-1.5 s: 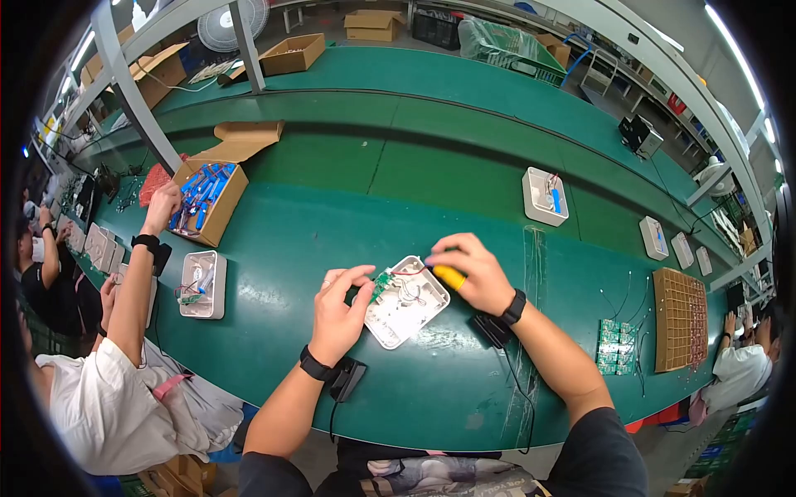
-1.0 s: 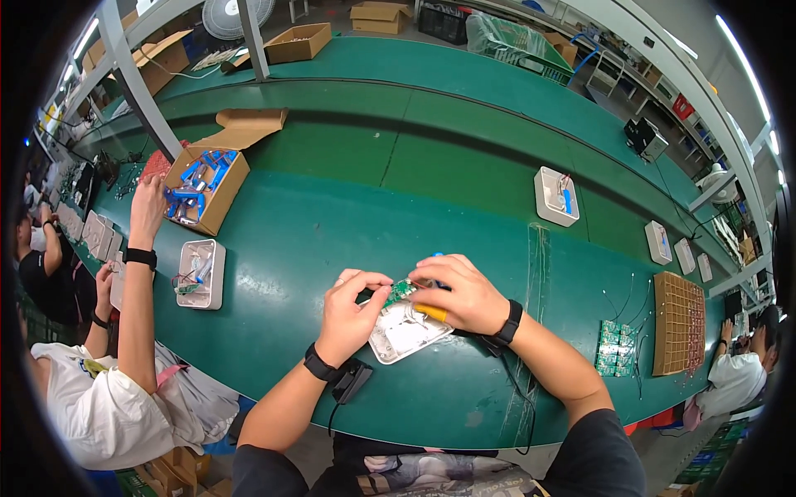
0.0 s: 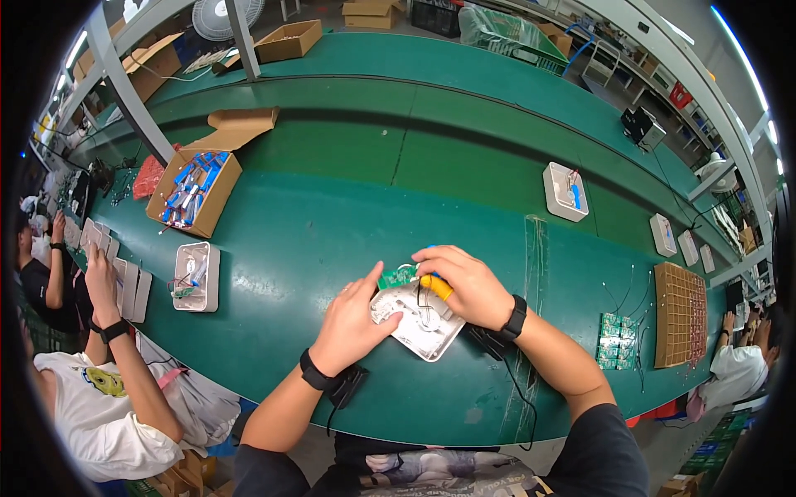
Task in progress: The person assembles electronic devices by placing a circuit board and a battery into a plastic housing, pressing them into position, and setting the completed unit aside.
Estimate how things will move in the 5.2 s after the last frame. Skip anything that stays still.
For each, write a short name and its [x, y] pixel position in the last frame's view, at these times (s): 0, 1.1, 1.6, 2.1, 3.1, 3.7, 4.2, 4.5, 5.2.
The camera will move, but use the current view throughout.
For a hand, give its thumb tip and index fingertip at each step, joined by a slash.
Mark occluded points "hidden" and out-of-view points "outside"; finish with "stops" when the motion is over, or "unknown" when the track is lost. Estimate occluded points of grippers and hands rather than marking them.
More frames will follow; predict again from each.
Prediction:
white plastic housing: [418, 318] [423, 333] [422, 332] [407, 316] [414, 312] [431, 314] [488, 221] [510, 198] [556, 190]
green circuit board: [397, 277] [400, 301] [398, 298] [384, 289] [391, 283] [408, 292] [476, 199] hidden hidden
blue battery: [425, 254] [425, 254] [425, 254] [425, 254] [429, 299] [451, 308] [504, 224] [522, 200] [566, 194]
white plastic housing: [195, 277] [195, 277] [195, 277] [195, 277] [195, 277] [195, 277] [265, 252] [367, 259] [392, 282]
green circuit board: [183, 291] [183, 291] [183, 291] [183, 291] [183, 291] [183, 291] [254, 263] [349, 261] [379, 294]
blue battery: [199, 273] [199, 273] [199, 273] [199, 273] [199, 273] [199, 273] [274, 248] [380, 268] [408, 293]
left hand: [392, 310]/[377, 262] [394, 314]/[391, 306] [392, 313]/[386, 309] [378, 308]/[375, 305] [384, 298]/[379, 295] [384, 268]/[372, 250] [319, 255]/[312, 234] [388, 307]/[403, 295] [365, 297]/[374, 283]
right hand: [429, 285]/[421, 270] [428, 302]/[421, 291] [421, 300]/[415, 289] [440, 274]/[429, 259] [420, 299]/[422, 275] [466, 341]/[469, 329] [506, 253]/[510, 249] [526, 225]/[525, 217] [412, 299]/[419, 282]

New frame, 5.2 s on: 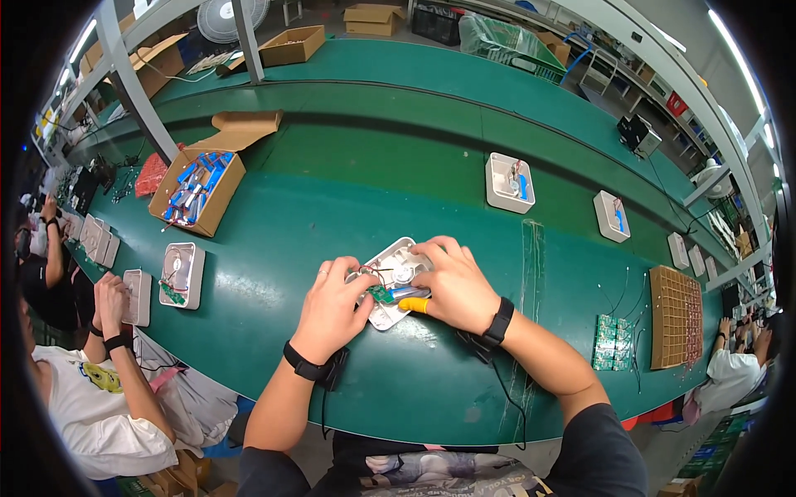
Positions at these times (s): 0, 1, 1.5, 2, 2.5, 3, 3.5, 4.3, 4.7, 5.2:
white plastic housing: [392, 282] [415, 291] [404, 298] [406, 305] [406, 305] [412, 304] [425, 319] [413, 303] [419, 327] [421, 332]
green circuit board: [379, 294] [406, 270] [396, 263] [380, 280] [377, 279] [406, 257] [404, 294] [415, 255] [401, 282] [405, 297]
blue battery: [408, 293] [420, 304] [414, 306] [443, 247] hidden hidden hidden hidden hidden hidden
left hand: [365, 296]/[374, 283] [395, 283]/[391, 273] [393, 283]/[386, 274] [380, 292]/[388, 282] [366, 283]/[376, 272] [376, 307]/[349, 283] [395, 316]/[393, 288] [383, 306]/[383, 275] [391, 311]/[395, 279] [399, 313]/[398, 294]
right hand: [412, 299]/[419, 282] [413, 315]/[418, 292] [418, 316]/[416, 299] [435, 255]/[427, 239] [403, 276]/[391, 265] [424, 270]/[420, 259] [433, 297]/[429, 290] [446, 278]/[441, 267] [431, 289]/[426, 276] [440, 310]/[432, 298]

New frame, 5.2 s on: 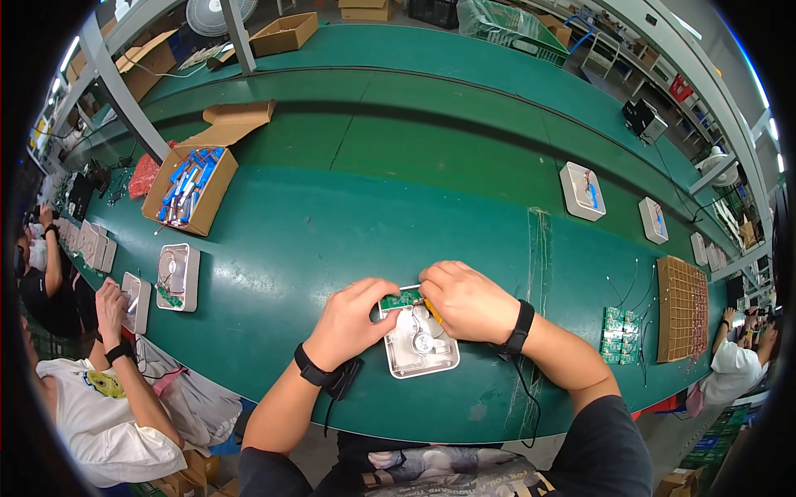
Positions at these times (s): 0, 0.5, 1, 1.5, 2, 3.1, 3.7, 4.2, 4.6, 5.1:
white plastic housing: [419, 333] [421, 331] [394, 295] [384, 277] [382, 268] [391, 292] [389, 296] [383, 302] [442, 215] [509, 151]
green circuit board: [400, 299] [403, 296] [378, 270] [362, 255] [353, 244] [372, 266] [382, 273] [381, 277] [419, 196] hidden
blue battery: hidden hidden [425, 261] [408, 245] [339, 227] [426, 247] [411, 293] [407, 289] [463, 213] [523, 154]
white plastic housing: [177, 277] [177, 277] [177, 277] [177, 277] [177, 277] [177, 277] [177, 277] [177, 277] [226, 261] [375, 253]
green circuit board: [169, 297] [169, 297] [169, 297] [169, 297] [169, 297] [169, 297] [169, 297] [169, 297] [221, 283] [345, 256]
blue battery: hidden hidden hidden [223, 262] [223, 262] [223, 262] [223, 262] [223, 262] [290, 266] [391, 270]
left hand: [396, 312]/[394, 292] [395, 312]/[393, 307] [372, 288]/[367, 286] [355, 274]/[352, 271] [345, 267]/[343, 265] [363, 282]/[360, 279] [374, 288]/[371, 286] [329, 250]/[317, 235] [287, 249]/[274, 233] [376, 305]/[391, 296]
right hand: [438, 307]/[429, 295] [435, 304]/[427, 294] [418, 292]/[409, 275] [430, 253]/[424, 237] [408, 284]/[395, 275] [421, 258]/[410, 242] [419, 283]/[409, 263] [447, 338]/[447, 332] [460, 262]/[466, 257] [466, 213]/[465, 199]

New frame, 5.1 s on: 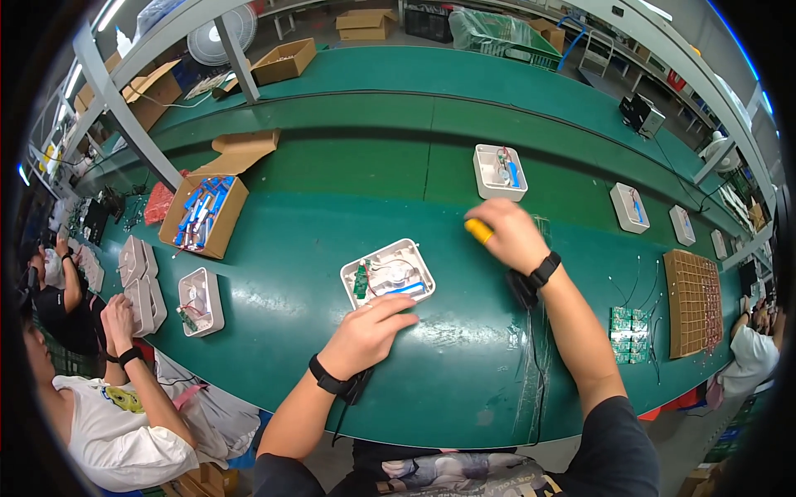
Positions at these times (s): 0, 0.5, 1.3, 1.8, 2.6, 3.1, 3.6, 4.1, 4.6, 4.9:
white plastic housing: [388, 276] [395, 286] [411, 299] [415, 312] [405, 317] [421, 329] [425, 337] [426, 337] [426, 335] [421, 324]
green circuit board: [361, 281] [376, 284] [387, 281] [393, 291] [399, 275] [393, 303] [404, 304] [403, 303] [403, 300] [398, 295]
blue battery: [404, 290] [400, 306] [457, 277] [434, 258] [444, 257] stops
left hand: [392, 322]/[406, 314] [371, 295]/[365, 283] [380, 292]/[375, 291] [387, 293]/[386, 293] [381, 329]/[367, 302] [399, 316]/[391, 286] [401, 319]/[393, 313] [401, 319]/[390, 315] [400, 315]/[390, 312] [397, 312]/[388, 310]
right hand: [474, 230]/[472, 217] [405, 328]/[406, 303] [434, 261]/[431, 255] [431, 279]/[413, 272] [425, 286]/[419, 279] [423, 303]/[414, 296] [427, 307]/[419, 299] [427, 308]/[423, 302] [423, 303]/[420, 296] [438, 297]/[433, 289]

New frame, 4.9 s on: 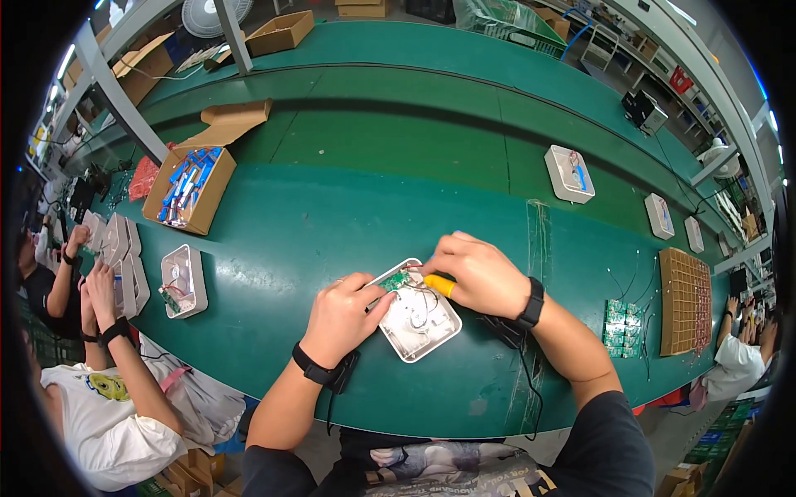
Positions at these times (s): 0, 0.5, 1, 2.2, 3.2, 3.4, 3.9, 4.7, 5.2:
white plastic housing: [413, 312] [420, 323] [426, 330] [406, 302] stops
green circuit board: [393, 282] [401, 288] [406, 292] [382, 276] stops
blue battery: [449, 241] [449, 241] [449, 241] [449, 241] [449, 241] [449, 241] [439, 254] [418, 293] [415, 295]
left hand: [389, 298]/[379, 296] [393, 304]/[388, 299] [401, 309]/[395, 302] [380, 293]/[371, 293] unknown
right hand: [433, 284]/[428, 275] [427, 292]/[419, 285] [433, 296]/[432, 290] [441, 312]/[416, 308] [422, 298]/[414, 294] [423, 297]/[414, 293] [439, 262]/[426, 246] [425, 295]/[403, 274] [438, 302]/[402, 278]

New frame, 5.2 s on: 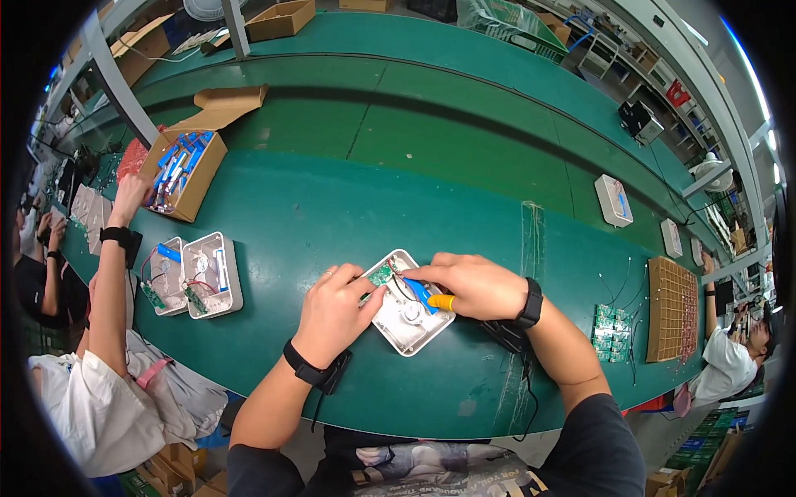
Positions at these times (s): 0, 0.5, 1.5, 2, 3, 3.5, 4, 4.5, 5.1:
white plastic housing: [407, 303] [401, 314] [398, 319] [399, 318] [395, 313] [422, 332] [431, 339] stops
green circuit board: [379, 276] [382, 286] hidden hidden [374, 285] [389, 302] [404, 305] [404, 299] [406, 298]
blue battery: [420, 294] [408, 294] [409, 299] [408, 297] [410, 297] [429, 315] [450, 334] [444, 332] [443, 331]
left hand: [379, 293]/[370, 291] [387, 307]/[386, 304] [383, 308]/[385, 305] [383, 308]/[386, 302] [365, 296]/[365, 292] [397, 311]/[392, 276] [412, 319]/[405, 288] [401, 320]/[395, 312] [400, 318]/[394, 314]
right hand: [440, 301]/[404, 276] [432, 303]/[392, 279] [429, 311]/[391, 281] [425, 311]/[393, 281] [429, 303]/[422, 288] [425, 306]/[411, 290] [434, 311]/[424, 300] [429, 305]/[420, 299] [434, 304]/[424, 299]

